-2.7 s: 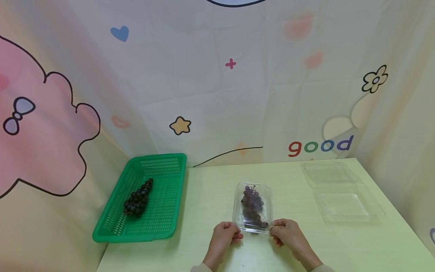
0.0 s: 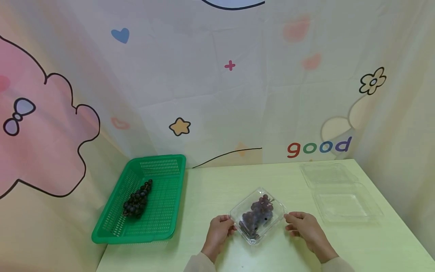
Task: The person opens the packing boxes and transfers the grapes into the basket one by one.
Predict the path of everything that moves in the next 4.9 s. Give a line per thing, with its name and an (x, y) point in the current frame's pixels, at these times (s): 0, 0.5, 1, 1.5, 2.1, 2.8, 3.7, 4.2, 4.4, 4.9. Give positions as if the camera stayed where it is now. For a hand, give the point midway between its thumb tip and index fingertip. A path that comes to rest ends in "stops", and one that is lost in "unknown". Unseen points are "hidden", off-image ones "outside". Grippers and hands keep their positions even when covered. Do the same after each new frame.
left hand: (234, 214) (233, 213) (232, 211) (231, 209) (230, 207) (230, 206) (227, 208) (228, 217) (229, 220) (231, 222)
right hand: (283, 210) (287, 206) (284, 210) (282, 212) (280, 218) (279, 225) (277, 228) stops

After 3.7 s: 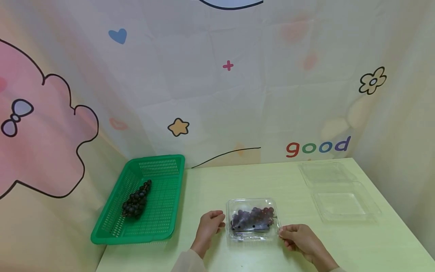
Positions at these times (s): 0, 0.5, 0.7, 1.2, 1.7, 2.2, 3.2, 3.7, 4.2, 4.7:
left hand: (226, 208) (228, 216) (229, 220) (230, 222) stops
right hand: (276, 227) (276, 229) (275, 229) (275, 230) (275, 230) (275, 230) (277, 228) (277, 226) (273, 225) (264, 226)

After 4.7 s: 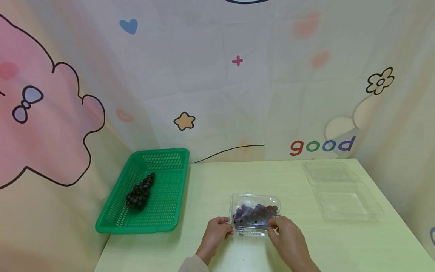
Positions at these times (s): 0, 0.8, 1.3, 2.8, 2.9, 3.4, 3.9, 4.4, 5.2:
right hand: (267, 222) (249, 223) (240, 220) (235, 221) stops

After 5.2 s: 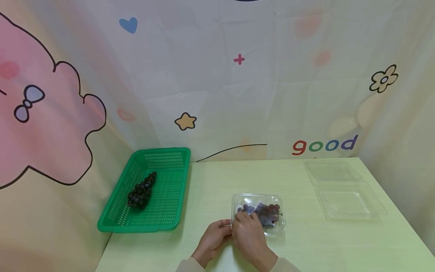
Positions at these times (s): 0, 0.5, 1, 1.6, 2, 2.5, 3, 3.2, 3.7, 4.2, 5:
right hand: (236, 221) (237, 218) (236, 217) (248, 214) (255, 215) (259, 215) (268, 215) (268, 215) (269, 216) stops

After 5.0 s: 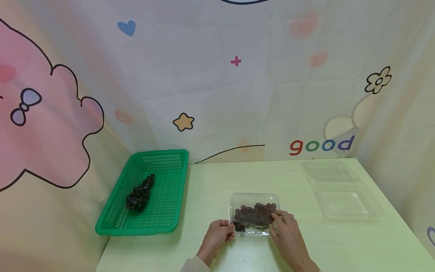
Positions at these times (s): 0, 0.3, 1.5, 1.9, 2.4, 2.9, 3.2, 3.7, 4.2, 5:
clear plastic clamshell box of red grapes: (255, 215) (255, 214) (255, 212) (255, 211) (255, 208) stops
right hand: (270, 214) (272, 214) (276, 192) (275, 183) (274, 176) (274, 177) (273, 178) (272, 181) (272, 183) (271, 185)

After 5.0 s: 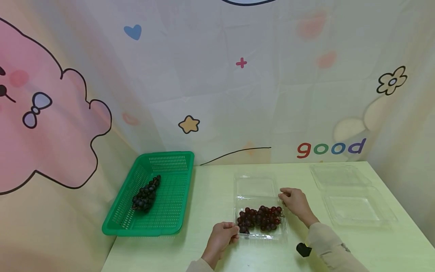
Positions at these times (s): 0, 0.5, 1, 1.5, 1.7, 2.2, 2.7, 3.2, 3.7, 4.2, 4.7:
right hand: (277, 189) (277, 190) (277, 189) (280, 191) (280, 192) (284, 197) (286, 202) (285, 210) (283, 214) stops

